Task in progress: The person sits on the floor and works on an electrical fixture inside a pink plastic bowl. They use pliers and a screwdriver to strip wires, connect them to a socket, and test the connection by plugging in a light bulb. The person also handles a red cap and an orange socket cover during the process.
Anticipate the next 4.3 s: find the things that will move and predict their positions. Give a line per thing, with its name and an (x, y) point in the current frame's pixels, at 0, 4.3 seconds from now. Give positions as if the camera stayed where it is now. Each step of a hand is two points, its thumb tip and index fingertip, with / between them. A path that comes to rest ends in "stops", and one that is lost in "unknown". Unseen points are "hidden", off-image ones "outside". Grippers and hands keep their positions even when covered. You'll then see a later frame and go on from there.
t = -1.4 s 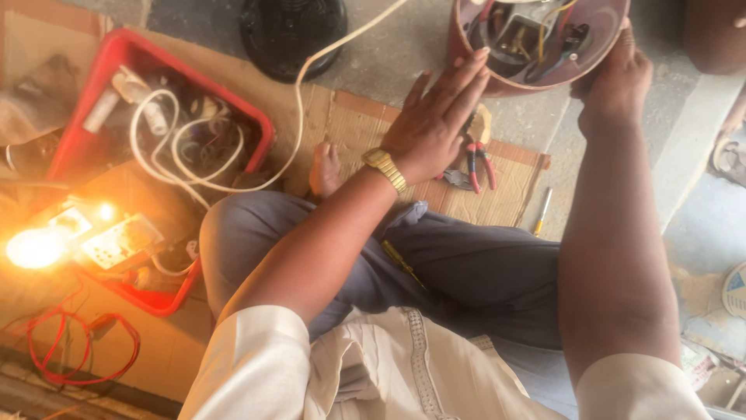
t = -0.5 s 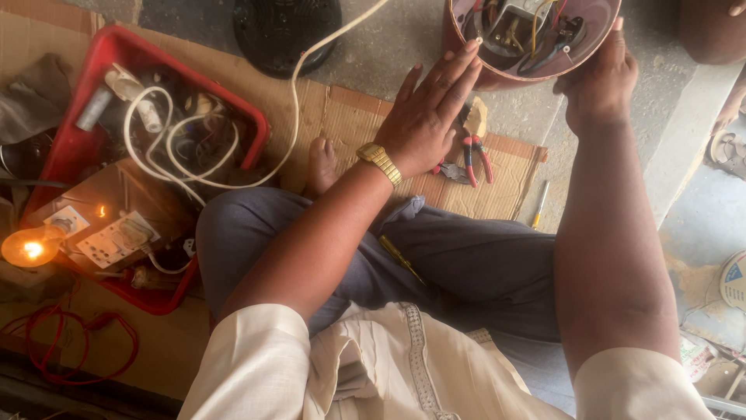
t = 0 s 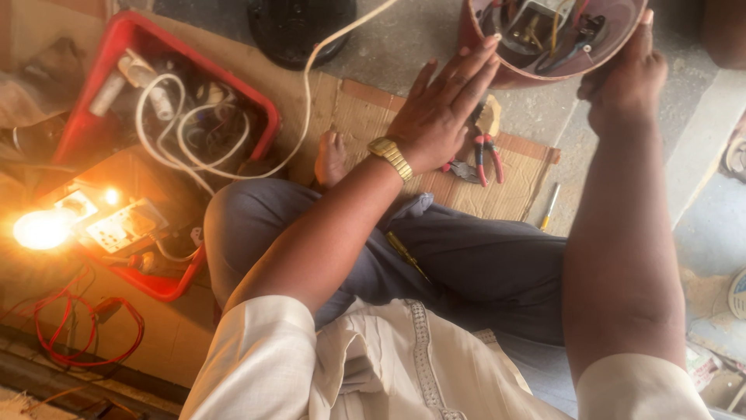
left hand: (469, 113)/(499, 55) (151, 246)/(103, 244)

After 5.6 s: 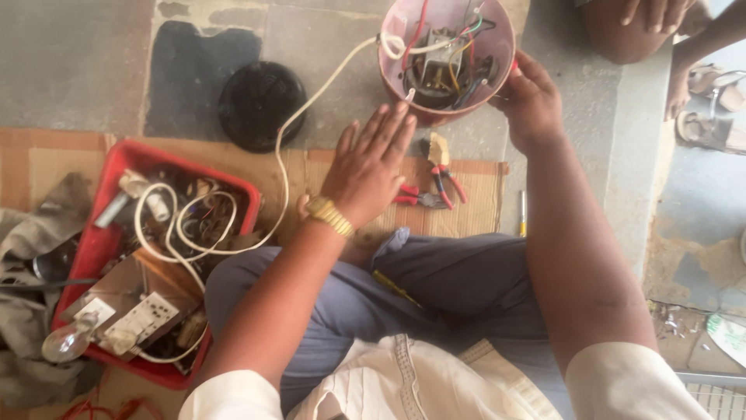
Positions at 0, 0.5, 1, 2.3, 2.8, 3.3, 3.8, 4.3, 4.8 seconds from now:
left hand: (403, 174)/(408, 115) (426, 154)/(415, 93) (417, 159)/(415, 97) (418, 161)/(414, 99) stops
right hand: (516, 68)/(511, 53) (512, 52)/(496, 47) (518, 48)/(493, 67) (515, 60)/(497, 61) (521, 54)/(497, 75) (527, 51)/(499, 77) (514, 69)/(502, 57) (518, 59)/(498, 66) (522, 48)/(502, 81)

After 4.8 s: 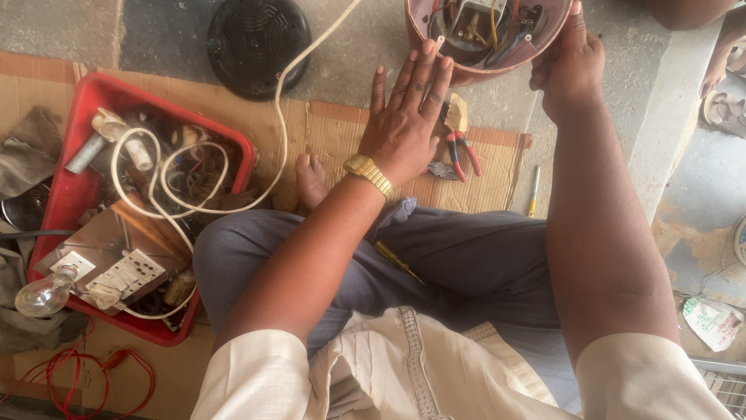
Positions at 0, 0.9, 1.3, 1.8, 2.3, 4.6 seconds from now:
red and yellow plastic knob: hidden hidden hidden hidden (564, 29) (684, 37)
white power plug with cord: (104, 295) (104, 295) (104, 295) (104, 295) (104, 295) (90, 303)
left hand: (443, 132)/(446, 58) (440, 133)/(444, 59) (440, 134)/(444, 59) (441, 137)/(447, 61) (440, 138)/(447, 61) (110, 270)/(71, 266)
right hand: (580, 3)/(546, 44) (589, 5)/(544, 43) (585, 4)/(544, 43) (583, 8)/(545, 42) (582, 16)/(549, 25) (709, 53)/(688, 30)

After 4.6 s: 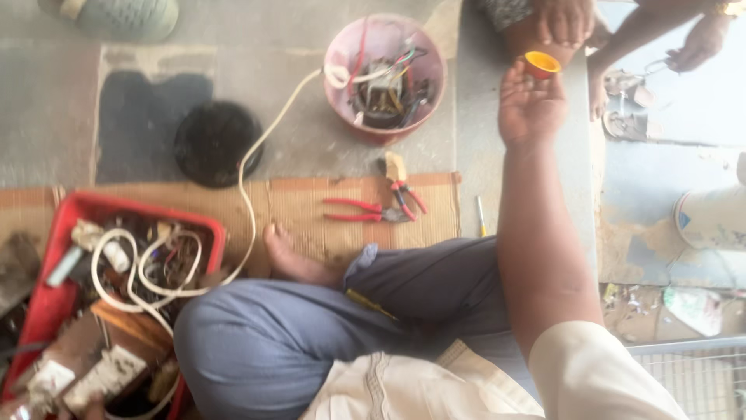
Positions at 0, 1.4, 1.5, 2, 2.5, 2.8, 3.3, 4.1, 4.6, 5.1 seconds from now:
red and yellow plastic knob: (541, 64) (547, 54) (544, 52) (530, 75) (494, 88) (504, 67) (534, 60) (422, 168) (411, 154) (404, 152)
white power plug with cord: (79, 399) hidden hidden (163, 285) (174, 275) stops
left hand: (100, 362)/(58, 365) (131, 338)/(91, 335) (135, 340)/(94, 335) (183, 294)/(150, 276) (335, 261)/(332, 239) (338, 272)/(323, 267) (352, 268)/(331, 270) (330, 252)/(316, 240) (331, 250)/(320, 235) (335, 248)/(324, 233)
right hand: (560, 70)/(542, 59) (565, 61)/(545, 48) (562, 62)/(543, 47) (551, 78)/(529, 72) (513, 85)/(486, 80) (529, 74)/(507, 64) (552, 68)/(545, 49) (418, 171)/(428, 178) (417, 158)/(429, 140) (462, 108)/(459, 100)

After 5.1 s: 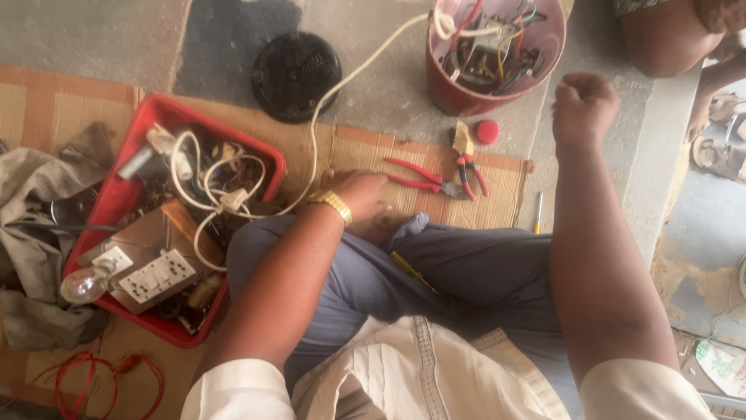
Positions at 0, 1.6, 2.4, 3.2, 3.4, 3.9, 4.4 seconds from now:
left hand: (390, 208)/(381, 191) (358, 176)/(360, 156) (378, 198)/(376, 172) (385, 197)/(387, 173) (377, 198)/(378, 172) (464, 182)/(469, 165) (504, 124)/(502, 122)

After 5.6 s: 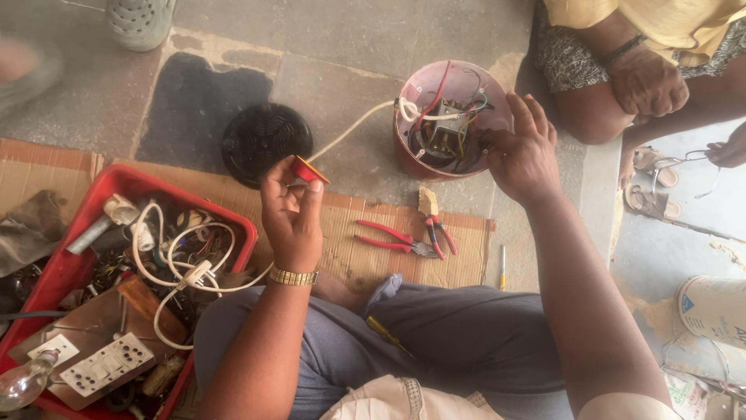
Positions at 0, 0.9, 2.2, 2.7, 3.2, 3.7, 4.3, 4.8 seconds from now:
red and yellow plastic knob: (309, 171) hidden hidden (508, 166) (564, 184) (519, 185) (461, 187) (461, 187)
left hand: (317, 183)/(295, 158) (422, 249)/(411, 215) (402, 236)/(396, 217) (405, 237)/(400, 217) (406, 241)/(401, 219) (407, 242)/(402, 220) (393, 270)/(388, 247) (384, 294)/(379, 279)
right hand: (495, 155)/(481, 137) (418, 267)/(411, 230) (459, 178)/(464, 158) (515, 157)/(509, 151) (601, 175)/(556, 168) (566, 170)/(520, 166) (478, 185)/(481, 180) (479, 213)/(485, 205)

